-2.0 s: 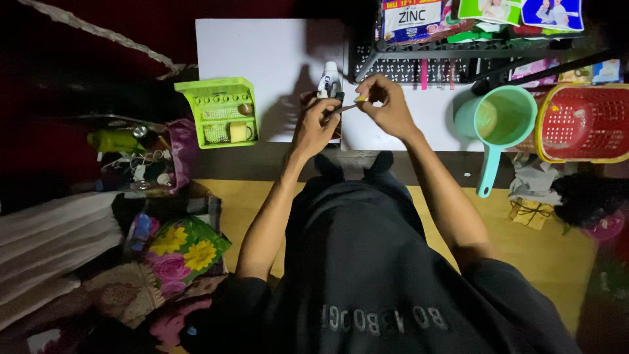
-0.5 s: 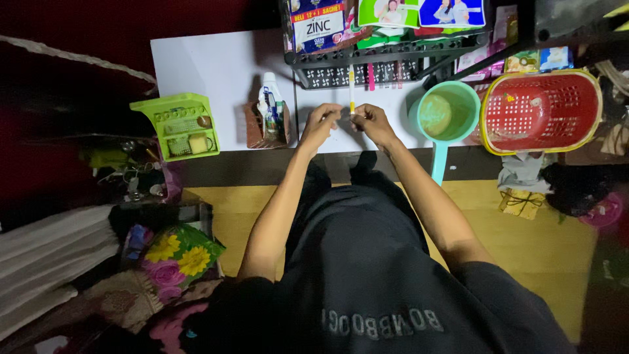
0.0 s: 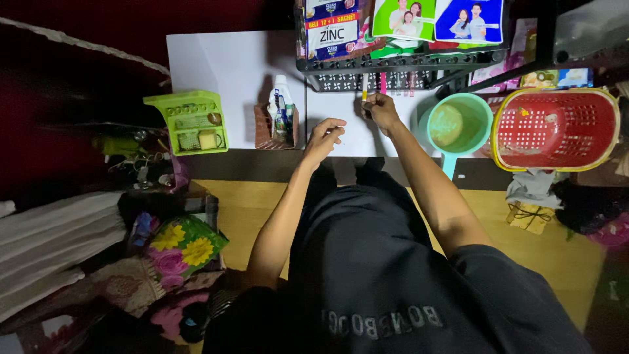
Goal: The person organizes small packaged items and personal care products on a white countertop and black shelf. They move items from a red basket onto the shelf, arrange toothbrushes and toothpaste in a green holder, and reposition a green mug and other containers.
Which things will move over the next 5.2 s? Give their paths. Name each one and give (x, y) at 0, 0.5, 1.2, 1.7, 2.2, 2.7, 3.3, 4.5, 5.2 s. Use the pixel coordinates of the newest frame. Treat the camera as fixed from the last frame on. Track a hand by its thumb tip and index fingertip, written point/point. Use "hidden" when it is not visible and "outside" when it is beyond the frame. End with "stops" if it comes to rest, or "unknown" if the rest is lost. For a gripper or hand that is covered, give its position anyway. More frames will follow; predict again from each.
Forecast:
yellow and white toothbrush: (365, 88) (369, 87) (372, 87) (353, 96) stops
green toothbrush: (289, 114) (289, 114) (289, 114) (289, 114) (289, 114) (283, 122) (305, 131) (331, 115) (338, 95)
left hand: (342, 131)/(345, 126) (343, 129)/(346, 124) (342, 129)/(344, 124) (326, 131)/(330, 125) (289, 134)/(292, 128) (273, 131)/(276, 124) (296, 131)/(297, 118) (329, 125)/(331, 119) (315, 139)/(317, 133)
right hand: (363, 103)/(364, 103) (368, 102)/(368, 100) (373, 105)/(372, 101) (361, 121)/(359, 116) (304, 124)/(303, 115) (284, 126)/(287, 119) (317, 114)/(319, 108) (333, 145)/(332, 139) (339, 109)/(337, 110)

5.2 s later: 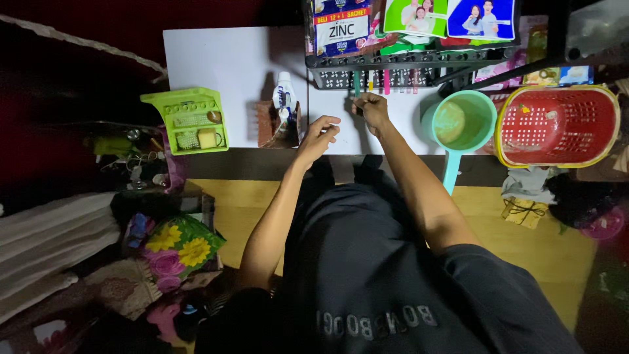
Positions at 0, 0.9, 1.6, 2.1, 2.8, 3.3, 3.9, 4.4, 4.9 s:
blue toothbrush: (283, 99) (283, 99) (283, 99) (283, 99) (299, 109) (307, 114) (361, 133) (365, 123) (356, 112)
left hand: (338, 129)/(339, 123) (334, 132)/(335, 126) (332, 134)/(332, 128) (327, 133)/(329, 127) (296, 135)/(298, 128) (302, 127)/(300, 119) (350, 147)/(351, 137) (361, 136)/(362, 136) (355, 118)/(356, 118)
right hand: (356, 100)/(355, 101) (362, 96)/(356, 96) (364, 94)/(359, 93) (356, 105)/(353, 106) (295, 114)/(301, 102) (312, 113)/(317, 102) (386, 99)/(387, 100) (382, 115)/(378, 114) (355, 143)/(356, 144)

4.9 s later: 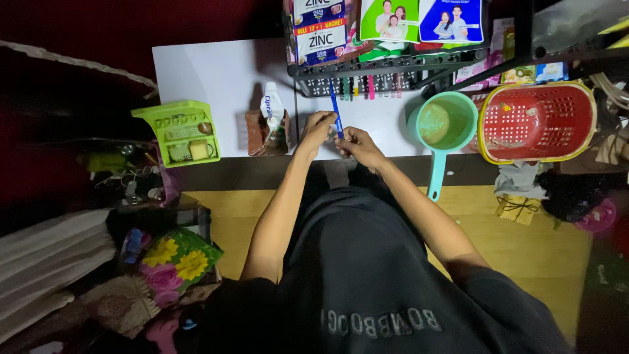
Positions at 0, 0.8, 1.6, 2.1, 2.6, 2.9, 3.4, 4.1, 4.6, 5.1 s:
blue toothbrush: (336, 110) (336, 97) (336, 90) (337, 89) (341, 102) stops
small red and white toothpaste tube: (272, 126) (272, 126) (272, 126) (272, 126) (272, 126) (274, 130) (276, 137) (273, 132) (319, 140) (329, 137)
left hand: (335, 116)/(337, 117) (330, 131)/(332, 125) (330, 135)/(332, 129) (327, 136)/(330, 130) (317, 134)/(318, 128) (302, 135)/(302, 131) (289, 139)/(274, 129) (277, 131)/(269, 120) (311, 128)/(303, 110) (326, 130)/(313, 117)
right hand: (337, 141)/(338, 142) (339, 112)/(339, 114) (344, 104)/(343, 101) (346, 103)/(343, 100) (338, 116)/(334, 118) (323, 120)/(319, 119) (297, 131)/(297, 129) (303, 142)/(297, 130) (336, 155)/(330, 149) (342, 161)/(332, 154)

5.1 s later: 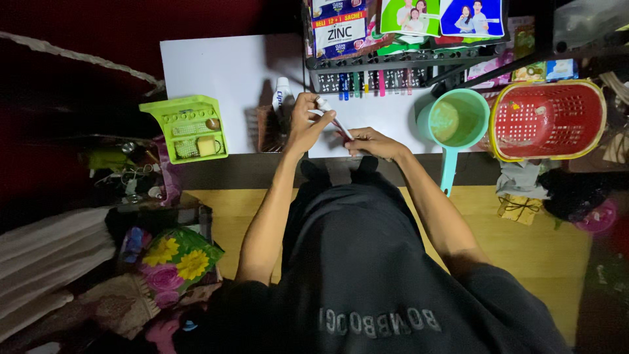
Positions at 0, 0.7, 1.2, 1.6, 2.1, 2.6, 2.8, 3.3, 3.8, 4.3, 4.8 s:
small red and white toothpaste tube: (336, 121) (350, 114) (342, 91) (342, 89) (346, 89) (353, 88) (355, 88) (356, 89) (356, 88) (363, 87) (363, 87)
large white and green toothpaste tube: (282, 98) (282, 98) (282, 98) (282, 98) (282, 98) (282, 98) (282, 98) (282, 98) (282, 98) (282, 98) (295, 110)
left hand: (332, 114)/(320, 101) (327, 116)/(319, 101) (323, 123)/(320, 111) (323, 123)/(320, 112) (324, 123)/(321, 112) (325, 123)/(321, 112) (324, 123)/(321, 113) (323, 124)/(320, 113) (319, 124)/(316, 113) (309, 128)/(307, 118) (298, 128)/(285, 111)
right hand: (348, 147)/(337, 140) (362, 137)/(361, 135) (348, 104)/(347, 103) (345, 100)/(346, 98) (352, 96)/(354, 97) (357, 95)/(363, 96) (358, 96)/(364, 96) (362, 96)/(366, 96) (364, 96)/(365, 96) (340, 106)/(338, 106) (308, 110)/(309, 103)

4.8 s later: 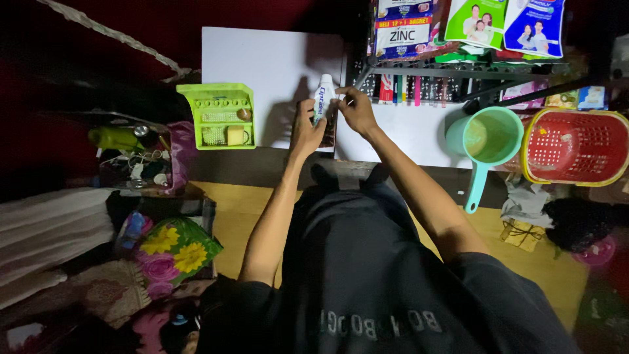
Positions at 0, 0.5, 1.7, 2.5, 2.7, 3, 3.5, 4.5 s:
large white and green toothpaste tube: (323, 99) (314, 100) (317, 120) (383, 121) (392, 110) (390, 97) (378, 92) (375, 91)
left hand: (324, 118)/(313, 99) (316, 120)/(303, 99) (304, 105)/(315, 96) (354, 115)/(356, 104) (360, 114)/(363, 104) (365, 113)/(366, 103) (359, 112)/(362, 104) (352, 114)/(349, 103)
right hand: (336, 102)/(337, 95) (320, 105)/(327, 105) (334, 139)/(322, 131) (390, 145)/(381, 134) (398, 138)/(389, 118) (389, 120)/(386, 97) (379, 100)/(381, 94) (380, 101)/(378, 101)

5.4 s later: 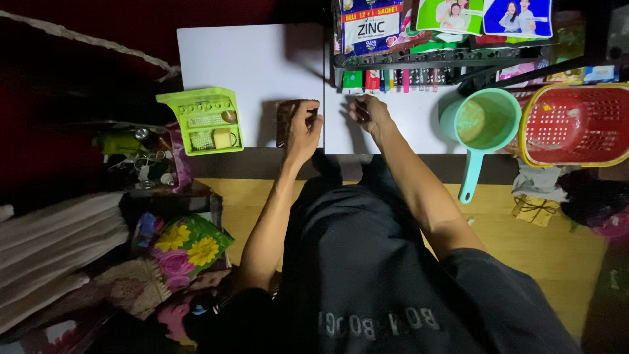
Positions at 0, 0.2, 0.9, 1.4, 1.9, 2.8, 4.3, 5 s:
brown plastic toothbrush holder: (292, 123) (299, 122) (302, 122) (314, 120) (362, 124) (412, 122) (417, 125) (417, 125)
left hand: (320, 117)/(317, 104) (315, 115)/(311, 105) (278, 127)/(270, 112) (288, 134)/(286, 119) (344, 135)/(339, 120) (396, 140)/(395, 124) (363, 151)/(356, 136) (274, 159)/(265, 147)
right hand: (361, 98)/(358, 98) (358, 104)/(353, 104) (316, 127)/(317, 116) (327, 128)/(327, 119) (383, 132)/(383, 127) (446, 144)/(453, 133) (396, 154)/(397, 138) (298, 162)/(291, 150)

